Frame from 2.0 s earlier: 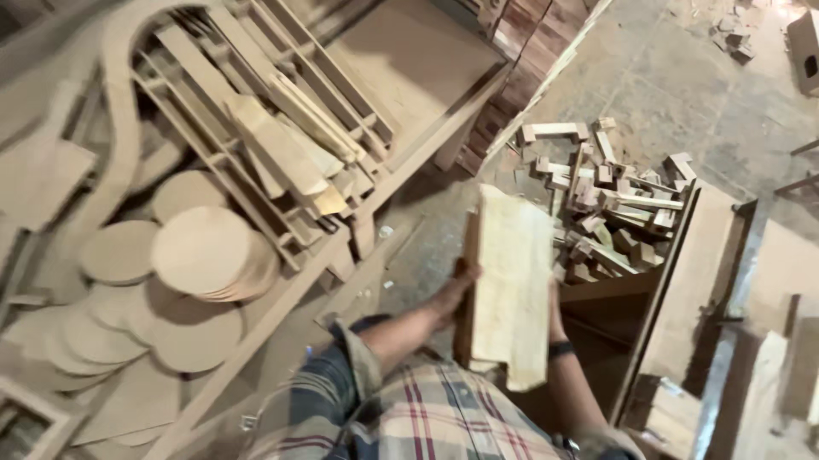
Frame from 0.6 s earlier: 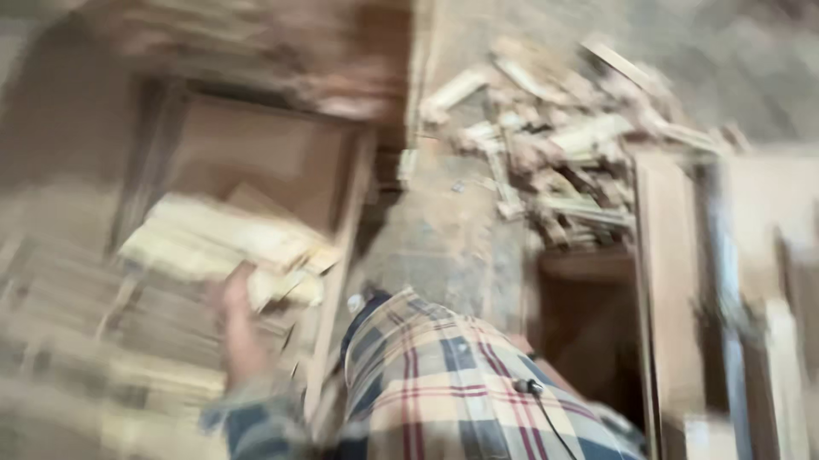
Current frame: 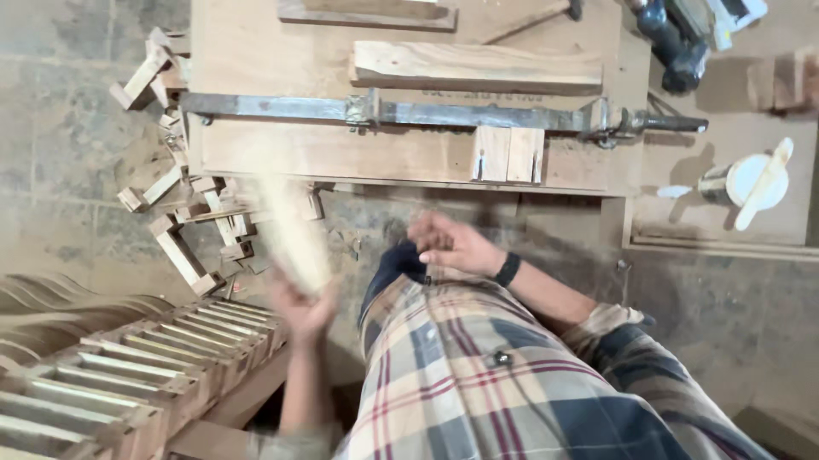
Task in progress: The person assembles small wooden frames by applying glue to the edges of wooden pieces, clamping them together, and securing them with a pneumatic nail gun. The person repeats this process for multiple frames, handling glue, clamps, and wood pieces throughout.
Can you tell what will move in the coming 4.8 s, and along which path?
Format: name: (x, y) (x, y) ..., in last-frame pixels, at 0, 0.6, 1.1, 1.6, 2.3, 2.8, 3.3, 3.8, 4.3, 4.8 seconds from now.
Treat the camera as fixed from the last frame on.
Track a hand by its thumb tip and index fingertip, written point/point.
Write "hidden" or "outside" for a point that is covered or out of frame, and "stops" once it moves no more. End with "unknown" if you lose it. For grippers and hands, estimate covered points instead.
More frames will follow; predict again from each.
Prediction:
pale wooden slat: (289, 217) (664, 169) (573, 160) (545, 184) (499, 187) (538, 193) (528, 208) (547, 198) (499, 194) (463, 182)
left hand: (328, 289)/(284, 266) (491, 182)/(480, 165) (483, 193)/(472, 189) (488, 191)/(481, 190) (489, 195)/(502, 131) (524, 213)/(526, 149) (552, 237)/(559, 190) (555, 220)/(558, 167) (500, 204)/(501, 149) (467, 199)/(445, 148)
right hand: (425, 260)/(419, 227) (568, 160)/(602, 133) (512, 171)/(528, 143) (497, 185)/(504, 168) (510, 196)/(525, 181) (516, 146)/(529, 129) (545, 183)/(547, 175) (549, 139)/(554, 142) (551, 204)/(568, 180) (504, 202)/(524, 144)

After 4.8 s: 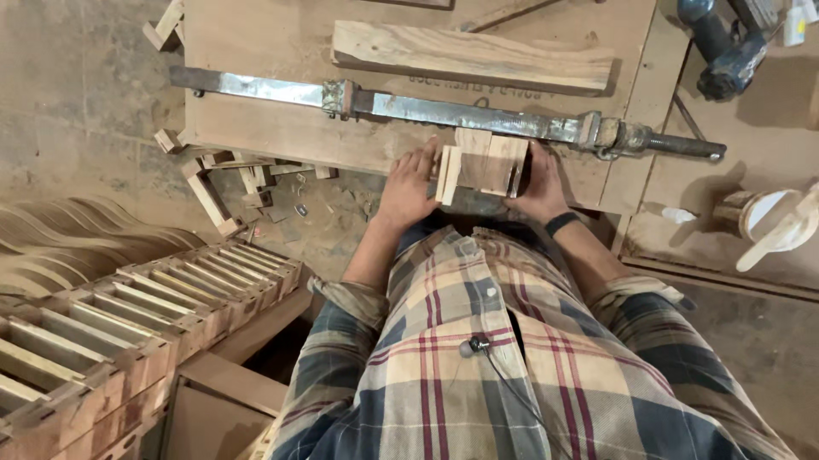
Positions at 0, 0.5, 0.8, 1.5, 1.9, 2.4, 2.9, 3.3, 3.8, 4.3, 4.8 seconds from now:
pale wooden slat: (448, 175) (480, 152) (476, 159) (473, 167) (470, 172) hidden hidden hidden hidden (582, 192) (458, 189)
mortised wooden block: (472, 156) (454, 154) (440, 160) hidden hidden hidden (425, 143) (431, 141) (427, 144) (499, 155) (355, 147)
mortised wooden block: (507, 166) (530, 184) (545, 174) (383, 176) (391, 177) (421, 172) (483, 142) (401, 169) (393, 157) (721, 211) (586, 196)
left hand: (451, 193)/(433, 136) (449, 180)/(438, 127) (459, 200)/(445, 126) (477, 195)/(475, 118) (479, 188)/(475, 114) (494, 188)/(482, 115) (497, 191)/(488, 111) (505, 191)/(498, 115) (498, 196)/(491, 123) (485, 157)/(488, 158) (369, 168)/(359, 157)
right hand: (499, 195)/(528, 135) (533, 217)/(562, 152) (562, 210)/(621, 134) (493, 204)/(470, 96) (490, 202)/(471, 101) (514, 199)/(491, 102) (508, 253)/(510, 141) (505, 111)/(552, 165) (523, 168)/(530, 169) (754, 236)/(807, 149) (595, 213)/(638, 156)

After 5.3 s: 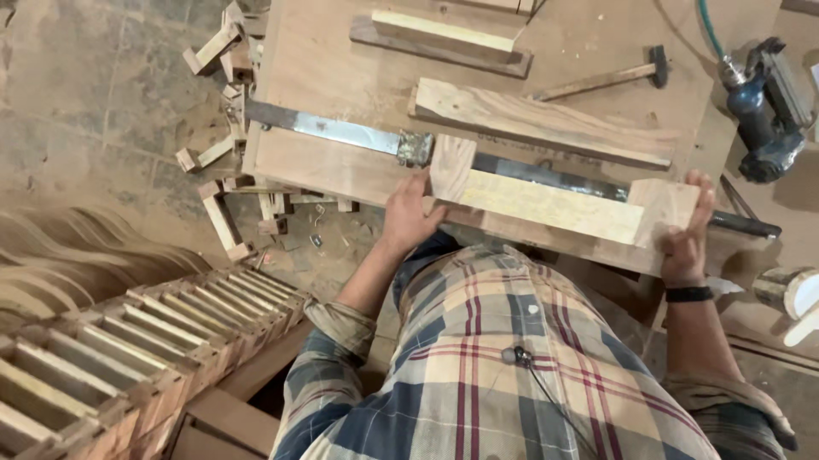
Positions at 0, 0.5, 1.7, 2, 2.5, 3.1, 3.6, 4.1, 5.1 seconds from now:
pale wooden slat: (550, 207) (541, 186) (546, 177) (546, 177) (546, 177) (546, 177) (546, 177) (546, 177) (551, 183)
mortised wooden block: (450, 167) (450, 151) (455, 141) stops
mortised wooden block: (663, 213) (646, 190) stops
wooden spacer jig with dark base: (442, 42) (442, 42) (440, 23) (505, 206) (511, 243) (523, 218) (526, 216) (523, 220) (543, 223)
left hand: (446, 206)/(429, 173) (433, 189)/(427, 154) (440, 17)/outside (470, 176)/(496, 150) (438, 228)/(425, 201) (443, 222)/(444, 201) (456, 205)/(448, 194) (461, 194)/(448, 197) (498, 230)/(521, 160)
right hand: (673, 230)/(709, 189) (652, 202)/(682, 174) (603, 283)/(646, 271) (602, 265)/(617, 235) (573, 264)/(571, 260) (594, 230)/(595, 223) (592, 225)/(600, 225) (592, 223)/(592, 226) (580, 256)/(623, 217)

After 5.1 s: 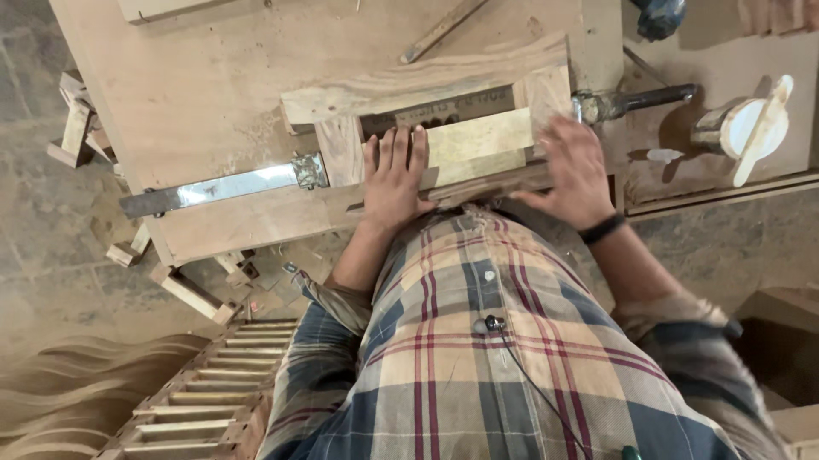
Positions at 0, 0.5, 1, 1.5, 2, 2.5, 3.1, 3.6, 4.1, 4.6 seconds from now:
mortised wooden block: (549, 102) (546, 84) (547, 78) (548, 78) (548, 97) stops
wooden spacer jig with dark base: (471, 176) (459, 164) hidden hidden hidden hidden hidden hidden hidden hidden
long steel bar clamp: (308, 171) (308, 171) (308, 171) (308, 171) (308, 171) (308, 168) (312, 165) (328, 155) (301, 164) (299, 165)
left hand: (433, 201)/(419, 127) (419, 154)/(417, 114) (396, 162)/(394, 115) (430, 158)/(420, 108) (464, 171)/(461, 104) (441, 176)/(446, 107) (435, 170)/(441, 110) (447, 169)/(446, 109) (449, 165)/(449, 104) (451, 163)/(452, 99)
right hand: (520, 189)/(543, 134) (509, 167)/(493, 104) (516, 153)/(494, 100) (513, 155)/(494, 102) (514, 161)/(535, 106) (649, 90)/(671, 86) (662, 96)/(664, 116) (736, 104)/(731, 108) (650, 37)/(642, 40) (688, 7)/(679, 7)

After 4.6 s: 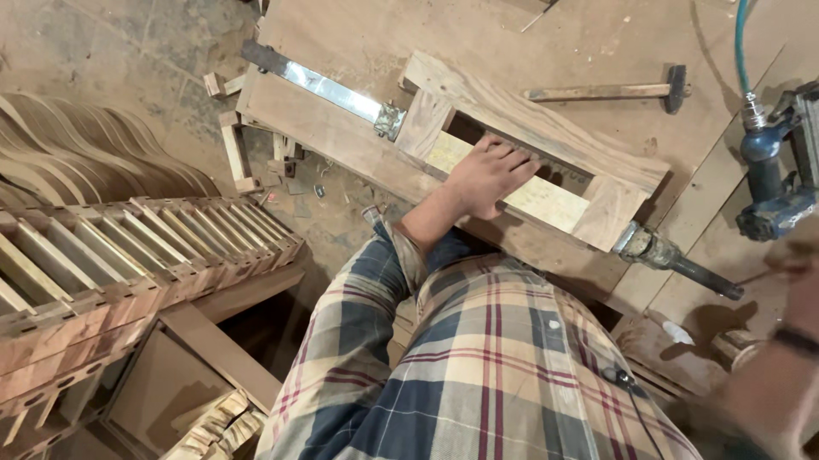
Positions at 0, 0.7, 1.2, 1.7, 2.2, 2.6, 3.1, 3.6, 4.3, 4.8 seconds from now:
wooden-handled hammer: (608, 92) (608, 92) (608, 92) (608, 92) (608, 92) (608, 92) (608, 92) (608, 92) (629, 81) (688, 61)
left hand: (500, 210)/(538, 162) (498, 212)/(537, 168) (499, 211)/(538, 169) (508, 207)/(548, 160) (504, 217)/(543, 167) (507, 212)/(543, 166) (510, 222)/(540, 172) (512, 226)/(538, 184) (485, 169)/(474, 111) (458, 168)/(442, 104)
right hand: (790, 240)/(784, 235) (796, 328)/(798, 322) (753, 212)/(758, 203) (718, 306)/(734, 294) outside (739, 236)/(727, 258) (702, 353)/(691, 349) outside (591, 54)/(606, 54) (662, 133)/(688, 116)

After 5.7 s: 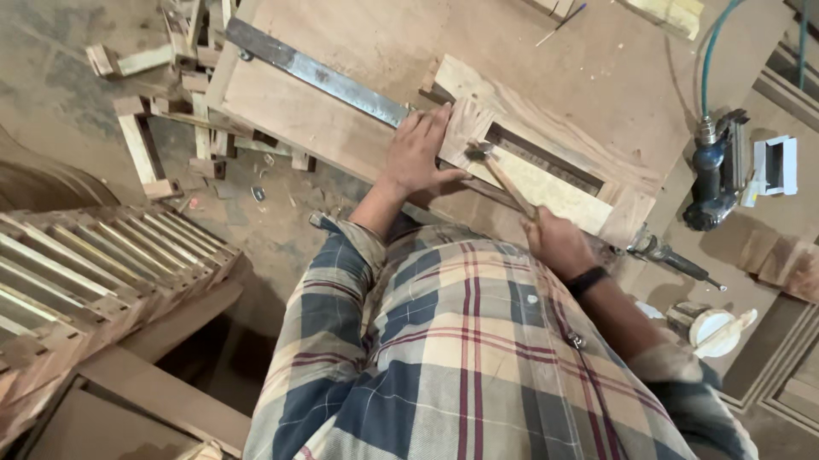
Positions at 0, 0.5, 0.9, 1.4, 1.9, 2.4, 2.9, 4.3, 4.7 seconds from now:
wooden-handled hammer: (508, 187) (590, 249) (621, 277) (628, 282) (521, 209) (593, 178) (566, 118) (622, 10) (622, 10)
blue pneumatic nail gun: (714, 172) (714, 172) (714, 172) (714, 172) (714, 172) (714, 172) (714, 172) (781, 133) (723, 181)
left hand: (466, 176)/(448, 102) (455, 178)/(439, 114) (448, 184)/(434, 117) (449, 179)/(441, 115) (449, 193)/(446, 114) (467, 181)/(448, 110) (458, 180)/(439, 109) (425, 152)/(418, 92) (443, 156)/(432, 88)
right hand: (532, 223)/(539, 220) (582, 288)/(588, 295) (594, 311)/(598, 319) (604, 314)/(607, 323) (521, 244)/(528, 250) (602, 229)/(602, 199) (586, 166)/(571, 142) (691, 160)/(691, 150) (745, 184)/(754, 169)

